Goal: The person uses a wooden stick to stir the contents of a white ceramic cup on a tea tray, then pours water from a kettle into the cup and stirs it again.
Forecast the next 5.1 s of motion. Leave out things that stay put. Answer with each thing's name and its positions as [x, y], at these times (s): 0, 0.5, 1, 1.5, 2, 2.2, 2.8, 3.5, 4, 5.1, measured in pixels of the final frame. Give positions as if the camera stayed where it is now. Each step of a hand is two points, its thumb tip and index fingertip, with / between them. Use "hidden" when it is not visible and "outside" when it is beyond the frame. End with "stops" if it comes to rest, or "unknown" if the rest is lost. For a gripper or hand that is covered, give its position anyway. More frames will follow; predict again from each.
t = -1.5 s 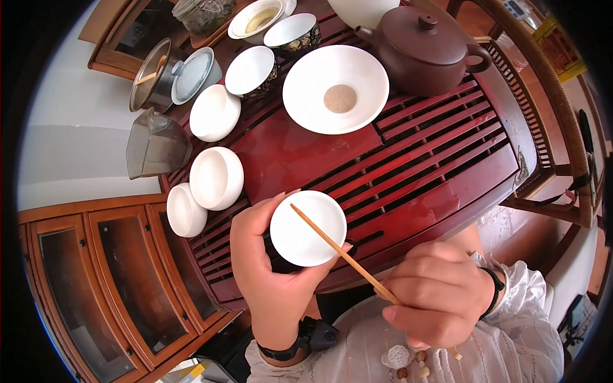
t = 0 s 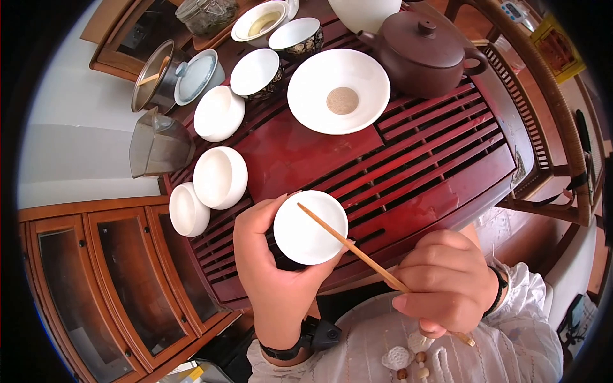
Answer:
thin wooden stirring stick: [377, 268] [371, 276] [365, 275] [363, 277] [364, 275] [363, 274] [360, 276] [359, 276] [353, 284] [355, 280]
right hand: [390, 322]/[395, 300] [389, 316]/[388, 301] [381, 324]/[380, 308] [381, 322]/[378, 307] [379, 319]/[377, 304] [384, 322]/[381, 307] [383, 323]/[376, 310] [383, 320]/[378, 310] [383, 346]/[371, 314] [373, 341]/[368, 316]

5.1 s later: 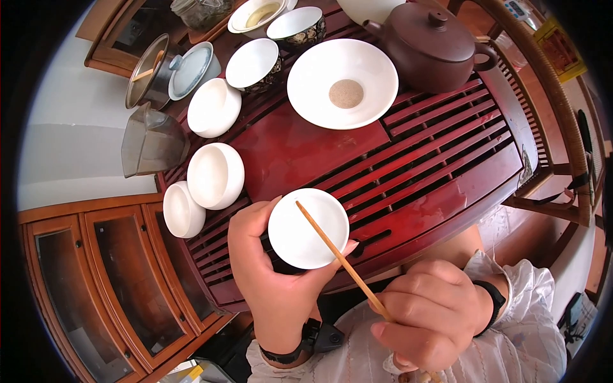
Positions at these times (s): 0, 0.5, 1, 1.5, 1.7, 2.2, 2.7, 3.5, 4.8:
thin wooden stirring stick: [362, 285] [352, 290] [361, 285] [353, 288] [356, 285] [366, 283] [369, 292] [382, 282] [366, 289]
right hand: [381, 349]/[376, 324] [375, 347]/[371, 326] [377, 347]/[377, 326] [366, 334]/[371, 321] [376, 331]/[382, 327] [394, 321]/[398, 310] [406, 373]/[407, 325] [402, 361]/[400, 312] [390, 360]/[385, 325]

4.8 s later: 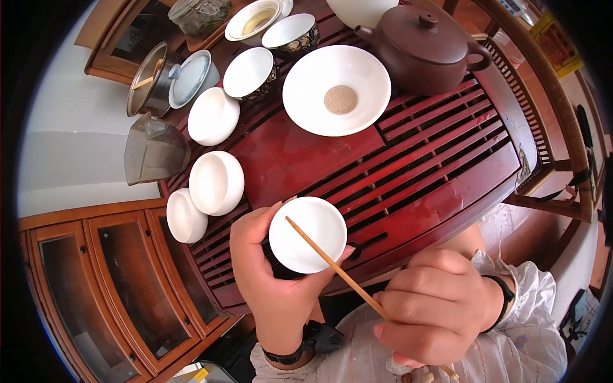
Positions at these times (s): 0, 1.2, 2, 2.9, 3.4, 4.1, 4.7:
small teacup with white interior: hidden [311, 234] [299, 237] [306, 237] [304, 235] stops
right hand: [385, 360]/[380, 326] [383, 350]/[383, 318] [373, 340]/[372, 319] [375, 345]/[376, 320] [373, 353]/[370, 323] [370, 350]/[370, 326] [371, 346]/[372, 324]

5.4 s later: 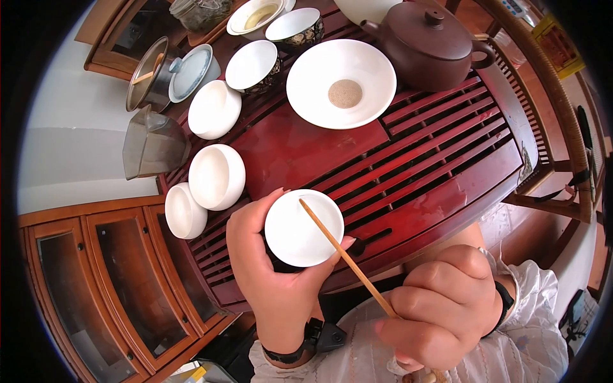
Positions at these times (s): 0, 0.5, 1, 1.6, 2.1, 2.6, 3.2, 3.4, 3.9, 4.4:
small teacup with white interior: [304, 229] [304, 230] [302, 228] [299, 230] [303, 219] [309, 218] [311, 216] [307, 215] stops
thin wooden stirring stick: [367, 282] [358, 286] [365, 282] [361, 296] [390, 264] [397, 258] [392, 245] [396, 250] stops
left hand: [336, 243]/[270, 192] [336, 243]/[269, 194] [332, 242]/[267, 194] [340, 242]/[264, 182] [320, 243]/[259, 190] [337, 240]/[272, 187] [325, 243]/[269, 182] [326, 244]/[266, 178] [336, 239]/[273, 179] [334, 239]/[273, 179]
right hand: [382, 343]/[385, 320] [380, 346]/[380, 322] [376, 348]/[378, 320] [385, 345]/[378, 322] [410, 335]/[404, 279] [433, 326]/[409, 269] [410, 307]/[404, 264] [413, 309]/[404, 268] [403, 300]/[401, 271] [398, 306]/[396, 277]

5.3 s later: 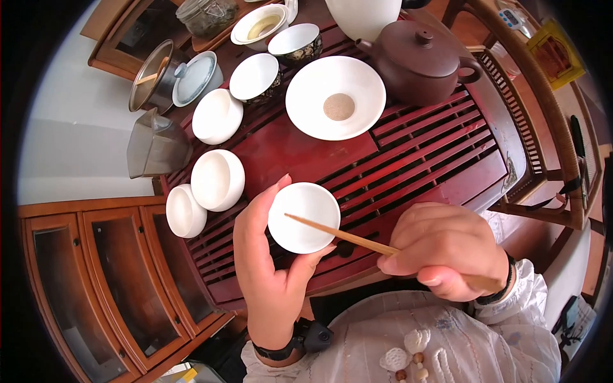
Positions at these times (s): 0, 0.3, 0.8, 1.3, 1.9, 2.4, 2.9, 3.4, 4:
small teacup with white interior: [304, 218] [306, 220] [302, 220] [303, 219] [301, 225] [305, 228] [307, 240] [297, 238] [299, 228]
thin wooden stirring stick: [383, 249] [385, 251] [375, 258] [382, 244] [375, 265] [380, 261] [384, 272] [362, 282] [364, 275]
left hand: [328, 241]/[274, 186] [330, 242]/[274, 188] [319, 243]/[268, 189] [326, 243]/[270, 189] [328, 245]/[265, 190] [335, 248]/[279, 191] [340, 253]/[294, 200] [343, 253]/[276, 195] [321, 244]/[272, 191]
right hand: [390, 302]/[388, 276] [407, 293]/[392, 271] [379, 307]/[380, 280] [405, 281]/[398, 267] [371, 317]/[378, 289] [397, 327]/[387, 283] [386, 327]/[390, 292] [366, 328]/[367, 298] [362, 321]/[368, 291]

